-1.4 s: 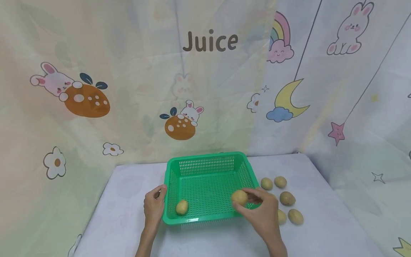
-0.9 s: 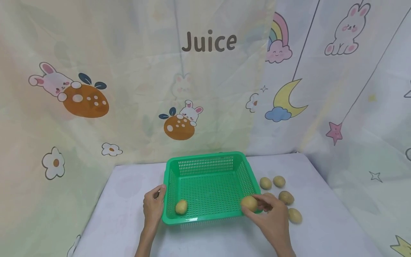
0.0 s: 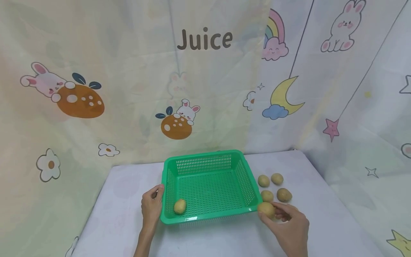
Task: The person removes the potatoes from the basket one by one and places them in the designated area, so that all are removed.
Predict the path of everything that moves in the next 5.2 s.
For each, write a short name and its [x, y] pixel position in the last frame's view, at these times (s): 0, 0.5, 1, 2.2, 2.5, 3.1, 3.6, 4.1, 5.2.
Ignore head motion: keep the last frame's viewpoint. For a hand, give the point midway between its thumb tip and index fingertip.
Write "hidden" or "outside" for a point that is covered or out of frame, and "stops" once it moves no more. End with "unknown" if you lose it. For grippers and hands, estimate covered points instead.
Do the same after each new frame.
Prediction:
yellow potato: [266, 210] [270, 216] [270, 220] [269, 214] [272, 212] [278, 218] [280, 228] [280, 230] [279, 232]
right hand: [267, 210] [270, 215] [271, 219] [272, 215] [276, 213] [281, 219] [282, 231] [282, 235] [283, 239]

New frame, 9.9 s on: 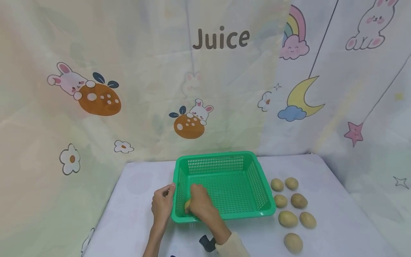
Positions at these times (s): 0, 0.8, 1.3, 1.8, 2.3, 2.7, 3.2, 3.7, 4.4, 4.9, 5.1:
yellow potato: [189, 206] [189, 206] [191, 201] [203, 188] [218, 184] [230, 184] [246, 184] [262, 187] [281, 194] [300, 201] [306, 205]
right hand: [188, 205] [190, 204] [193, 201] [202, 189] [216, 184] [229, 184] [246, 184] [261, 186] [282, 193] [302, 201] [307, 204]

